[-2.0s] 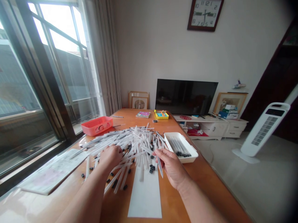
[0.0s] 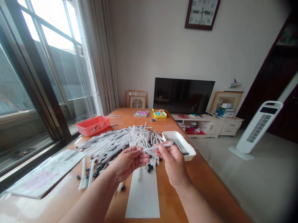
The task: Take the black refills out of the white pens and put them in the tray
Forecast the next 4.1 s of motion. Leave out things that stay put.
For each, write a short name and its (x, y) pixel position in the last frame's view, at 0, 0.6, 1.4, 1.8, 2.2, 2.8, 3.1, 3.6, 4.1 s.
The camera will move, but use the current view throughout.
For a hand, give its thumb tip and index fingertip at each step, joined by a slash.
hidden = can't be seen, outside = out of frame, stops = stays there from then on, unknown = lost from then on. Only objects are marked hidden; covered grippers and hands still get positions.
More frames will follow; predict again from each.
translucent white pen: (157, 147) (157, 148) (157, 148) (155, 147) (177, 143) (175, 140) (173, 140) hidden hidden
left hand: (143, 149)/(142, 151) (145, 150)/(144, 154) (145, 150)/(145, 155) (143, 149)/(142, 152) (140, 145)/(140, 142) (134, 142)/(134, 142) (133, 142)/(132, 143) (132, 149)/(132, 149) (130, 156)/(131, 157)
right hand: (162, 145)/(161, 145) (163, 145)/(162, 145) (161, 145)/(161, 146) (162, 144)/(161, 146) (184, 137)/(182, 137) (181, 145)/(179, 145) (177, 146)/(175, 148) (171, 144)/(169, 144) (163, 148)/(162, 150)

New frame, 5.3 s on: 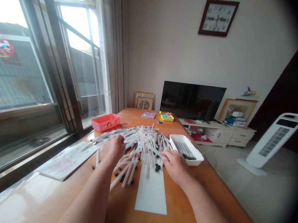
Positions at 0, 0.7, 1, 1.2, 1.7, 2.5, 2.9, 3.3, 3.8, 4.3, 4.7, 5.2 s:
thin black pen refill: hidden hidden hidden (139, 144) (141, 145) (146, 151) (154, 155) (157, 154) hidden hidden hidden hidden
left hand: (123, 143)/(125, 141) (117, 147)/(119, 147) unknown

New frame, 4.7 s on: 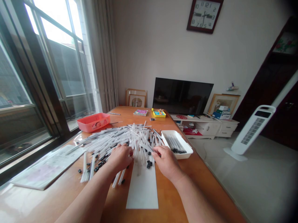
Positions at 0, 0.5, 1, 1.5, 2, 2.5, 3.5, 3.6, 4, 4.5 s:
small black pen end cap: hidden (132, 143) (135, 142) (135, 142) (136, 142) (137, 141) stops
left hand: (129, 158)/(132, 157) (135, 143)/(135, 146) (136, 142)/(136, 143) stops
right hand: (154, 153)/(152, 151) (152, 155)/(149, 153) (151, 157)/(147, 154) (151, 156)/(147, 154) (151, 157)/(147, 154) (150, 154)/(149, 157) (150, 150)/(148, 159) (150, 150)/(148, 159) (150, 150)/(148, 160) (147, 154)/(149, 157)

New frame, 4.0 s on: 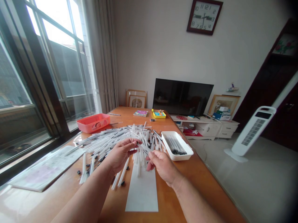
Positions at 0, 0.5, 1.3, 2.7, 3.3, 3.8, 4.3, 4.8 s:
translucent white pen: (148, 152) (147, 154) (147, 156) (147, 159) (146, 165) (154, 158) stops
left hand: (138, 141)/(139, 142) (137, 142)/(138, 143) (137, 142)/(138, 141) (138, 142)/(141, 145) (141, 144)/(143, 147) (125, 137)/(124, 138) (119, 147)/(123, 145) (123, 148)/(124, 145)
right hand: (150, 151)/(148, 161) (147, 155)/(149, 158) (148, 152)/(145, 160) (148, 154)/(144, 164) (146, 155)/(143, 162) (154, 148)/(153, 152) stops

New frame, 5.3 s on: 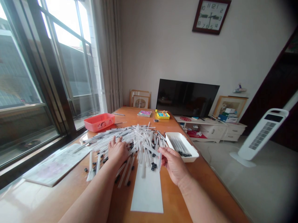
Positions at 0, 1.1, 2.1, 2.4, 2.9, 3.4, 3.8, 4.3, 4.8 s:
translucent white pen: (161, 157) (165, 146) (163, 146) (163, 147) (161, 146) (161, 144) (161, 145) (159, 145) (161, 146)
small black pen end cap: hidden (182, 142) (178, 144) (177, 144) (175, 144) (176, 143) (175, 140) (172, 139) (176, 140)
left hand: (126, 148)/(127, 147) (152, 149)/(152, 150) (153, 151)/(154, 150) (154, 151)/(155, 150) (151, 149)/(153, 149) (150, 147)/(151, 147) (152, 149)/(153, 149) (151, 149)/(152, 152) (151, 151)/(152, 152)
right hand: (161, 148)/(159, 152) (170, 143)/(170, 144) (167, 144)/(166, 146) (167, 144)/(166, 146) (177, 141)/(174, 141) (179, 141)/(174, 141) (174, 141)/(171, 141) (170, 143)/(167, 141) (176, 140)/(174, 140)

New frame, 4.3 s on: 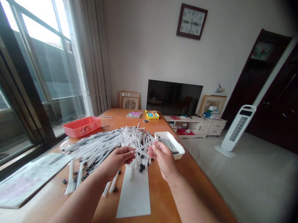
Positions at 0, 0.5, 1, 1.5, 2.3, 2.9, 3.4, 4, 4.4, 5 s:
translucent white pen: (145, 146) (147, 147) (146, 148) (164, 134) (169, 140) (168, 141) hidden hidden hidden hidden
left hand: (136, 151)/(137, 155) (137, 154)/(139, 155) (138, 153)/(138, 156) (131, 145)/(132, 142) (134, 148)/(134, 147) (142, 158)/(148, 156) (158, 161)/(166, 150) (157, 162)/(166, 151) (156, 163)/(165, 149) (144, 160)/(151, 145)
right hand: (155, 143)/(153, 142) (161, 140)/(159, 140) (159, 141)/(157, 140) (175, 139)/(176, 139) (177, 146)/(176, 145) (175, 148)/(172, 150) (166, 146)/(166, 143) (169, 154)/(171, 155) (167, 152)/(167, 154) (178, 145)/(177, 147)

